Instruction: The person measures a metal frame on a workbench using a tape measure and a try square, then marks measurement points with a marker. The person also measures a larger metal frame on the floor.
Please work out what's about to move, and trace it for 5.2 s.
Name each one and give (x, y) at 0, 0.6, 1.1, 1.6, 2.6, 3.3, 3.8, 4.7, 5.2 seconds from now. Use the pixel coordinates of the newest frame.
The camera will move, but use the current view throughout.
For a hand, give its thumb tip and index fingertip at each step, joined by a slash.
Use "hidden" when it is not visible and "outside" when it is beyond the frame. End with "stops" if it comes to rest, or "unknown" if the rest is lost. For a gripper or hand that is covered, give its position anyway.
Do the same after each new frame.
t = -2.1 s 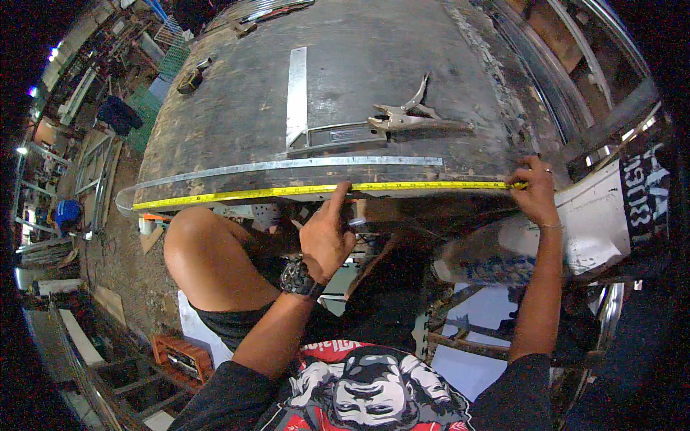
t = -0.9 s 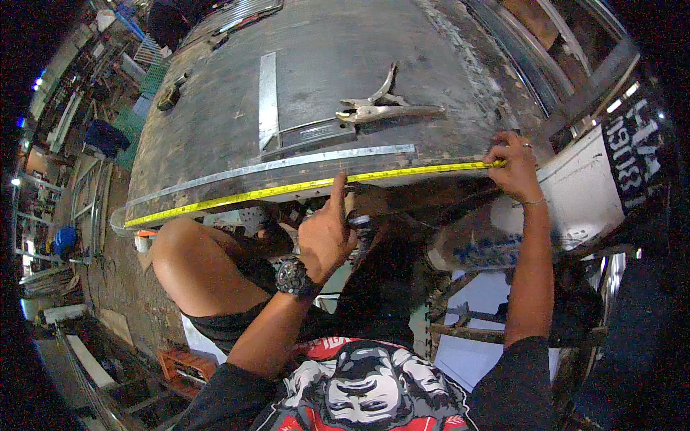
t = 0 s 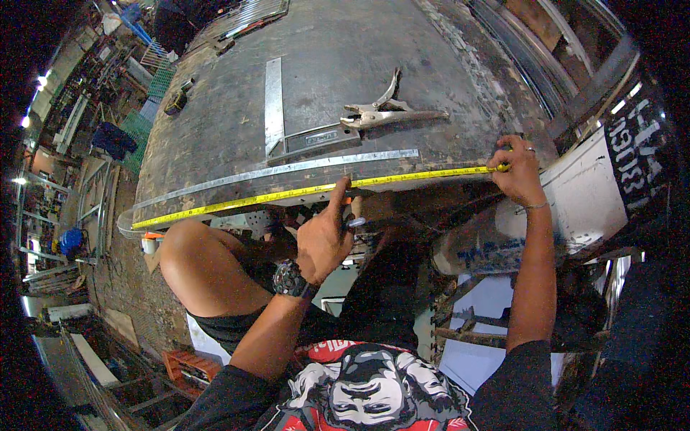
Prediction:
marker pen: (356, 223) (374, 227) (384, 225) (371, 224) (369, 223) (390, 229) (395, 228) (332, 234) (334, 226)
left hand: (347, 233)/(342, 177) (364, 236)/(359, 175) (372, 234)/(367, 174) (360, 235)/(344, 175) (361, 235)/(356, 174) (376, 237)/(379, 180) (385, 237)/(386, 180) (324, 246)/(299, 191) (327, 239)/(307, 185)

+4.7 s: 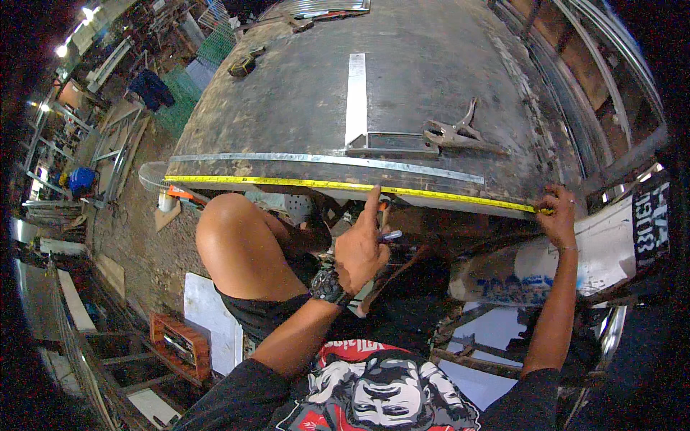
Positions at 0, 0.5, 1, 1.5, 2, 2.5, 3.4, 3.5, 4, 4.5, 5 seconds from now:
marker pen: (391, 236) (396, 229) (392, 233) (383, 229) (367, 221) (367, 222) (322, 220) (316, 220) (321, 218) (310, 216) (315, 218)
left hand: (378, 246)/(370, 187) (383, 240)/(380, 183) (380, 244)/(378, 182) (373, 239)/(362, 181) (359, 232)/(337, 175) (356, 235)/(339, 179) (316, 233)/(292, 175) (310, 232)/(287, 176) (313, 230)/(295, 181) (304, 228)/(285, 175) (309, 230)/(293, 177)
right hand: (542, 215)/(542, 208) (543, 213)/(545, 207) (542, 217)/(544, 209) (542, 215)/(544, 208) (544, 218)/(544, 209) (544, 215)/(545, 206) (548, 214)/(551, 205) (550, 214)/(552, 206) (554, 216)/(558, 199) (554, 215)/(557, 204) (554, 214)/(553, 205)

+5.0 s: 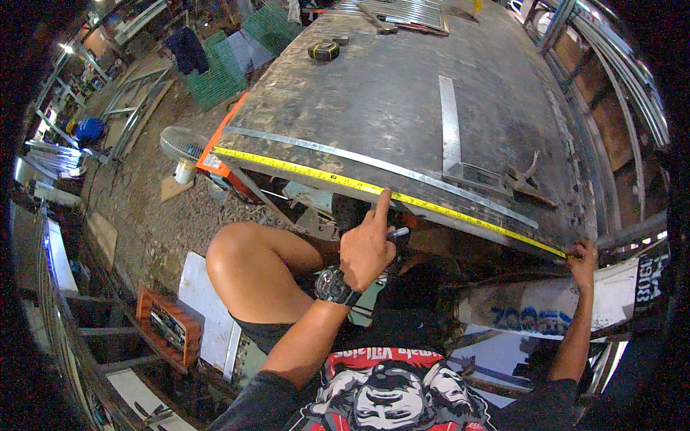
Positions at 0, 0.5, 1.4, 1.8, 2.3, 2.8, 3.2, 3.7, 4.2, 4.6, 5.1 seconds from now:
marker pen: (398, 233) (393, 230) (373, 225) (355, 216) (299, 199) (331, 199) (339, 199) (341, 196) (433, 235) (452, 235) (470, 248)
left hand: (385, 243)/(384, 187) (378, 242)/(371, 186) (359, 237)/(353, 180) (350, 222)/(335, 176) (314, 183)/(310, 185) (347, 178)/(329, 185) (353, 183)/(327, 184) (359, 180)/(322, 181) (439, 219)/(419, 190) (456, 229)/(440, 197) (473, 244)/(463, 210)

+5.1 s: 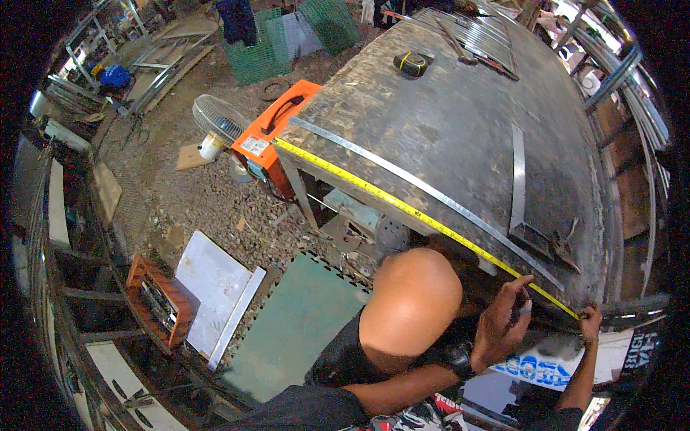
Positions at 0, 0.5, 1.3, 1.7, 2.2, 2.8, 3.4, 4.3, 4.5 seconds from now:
purple and yellow tape measure: (584, 316) (584, 317) (583, 322) (574, 316) (572, 311) (571, 311) (576, 316) stops
marker pen: (524, 308) (535, 321) (544, 331) (535, 324) (587, 400) (580, 363) hidden hidden hidden
left hand: (526, 305)/(527, 275) (539, 317)/(543, 290) (548, 328)/(554, 308) (549, 324)/(553, 308) (578, 426)/(579, 428) (575, 376)/(589, 361) (543, 309)/(563, 305) stops
right hand: (582, 320)/(584, 314) (582, 318)/(584, 314) (580, 315)/(583, 318) (567, 319)/(572, 312) (565, 314)/(569, 309) (567, 316)/(571, 305) (567, 318)/(577, 305) stops

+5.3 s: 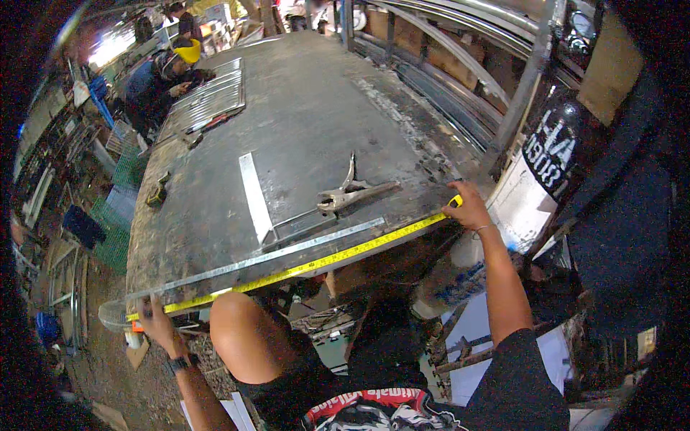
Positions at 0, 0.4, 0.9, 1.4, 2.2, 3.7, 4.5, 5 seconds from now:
left hand: (150, 293)/(145, 292) (159, 301)/(165, 313) (163, 304)/(166, 314) (162, 305)/(165, 313) stops

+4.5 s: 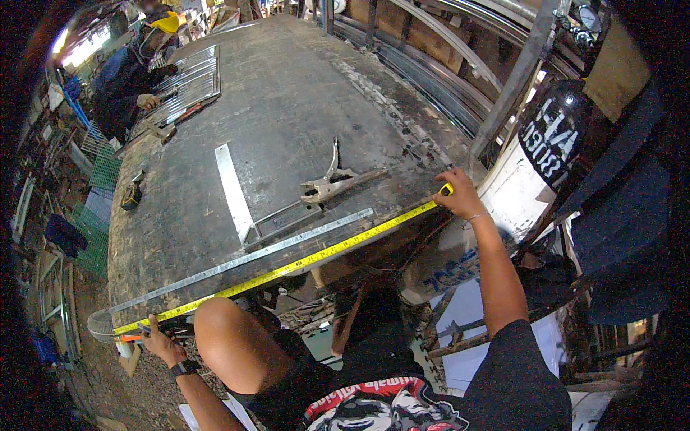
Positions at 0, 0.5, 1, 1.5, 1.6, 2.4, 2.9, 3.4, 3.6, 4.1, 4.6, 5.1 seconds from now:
purple and yellow tape measure: (446, 190) (446, 187) (448, 187) (397, 195) (371, 204) (333, 197) (318, 198) (313, 206) (310, 209) (301, 220) (303, 220) (297, 225)
marker pen: hidden hidden hidden hidden hidden (288, 197) (294, 203) (308, 208) (305, 217) (273, 238) (288, 229) (251, 213)
long notched metal strip: (395, 121) (395, 121) (395, 121) hidden hidden hidden hidden hidden hidden (395, 110) (396, 96) (251, 148)
left hand: (149, 312)/(147, 317) (149, 310)/(147, 316) (150, 311)/(152, 320) (146, 261)/(149, 272) (164, 242)/(170, 254) (294, 198)/(279, 196) (301, 220)/(283, 202) (309, 224)/(295, 205) (306, 234)/(292, 211) (283, 239)/(274, 230) (292, 239)/(285, 227) (261, 219)/(254, 214)
right hand: (435, 198)/(438, 178) (434, 194)/(439, 175) (435, 189)/(438, 176) (383, 193)/(390, 184) (354, 200)/(365, 193) (331, 162)/(333, 170) (327, 191)/(320, 184) (335, 199)/(337, 184) (323, 215)/(323, 196) (429, 144)/(437, 136) (439, 143)/(442, 143) (373, 176)/(373, 182)

